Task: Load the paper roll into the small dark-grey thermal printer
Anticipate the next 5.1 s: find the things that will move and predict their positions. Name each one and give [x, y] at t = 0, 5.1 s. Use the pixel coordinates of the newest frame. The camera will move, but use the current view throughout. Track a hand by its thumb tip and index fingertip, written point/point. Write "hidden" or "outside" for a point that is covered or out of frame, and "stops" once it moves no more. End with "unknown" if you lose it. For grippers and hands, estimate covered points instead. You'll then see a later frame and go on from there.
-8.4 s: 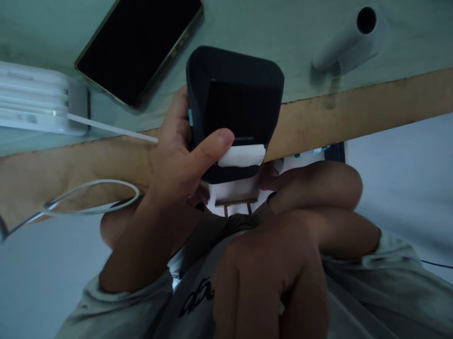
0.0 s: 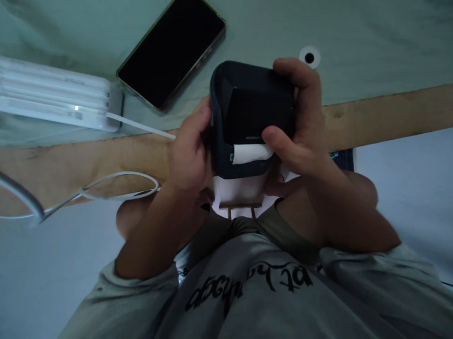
white paper roll: [251, 153] [254, 128]
left hand: [211, 97]/[233, 104] [246, 119]/[243, 101]
right hand: [264, 140]/[271, 68] [256, 148]/[258, 138]

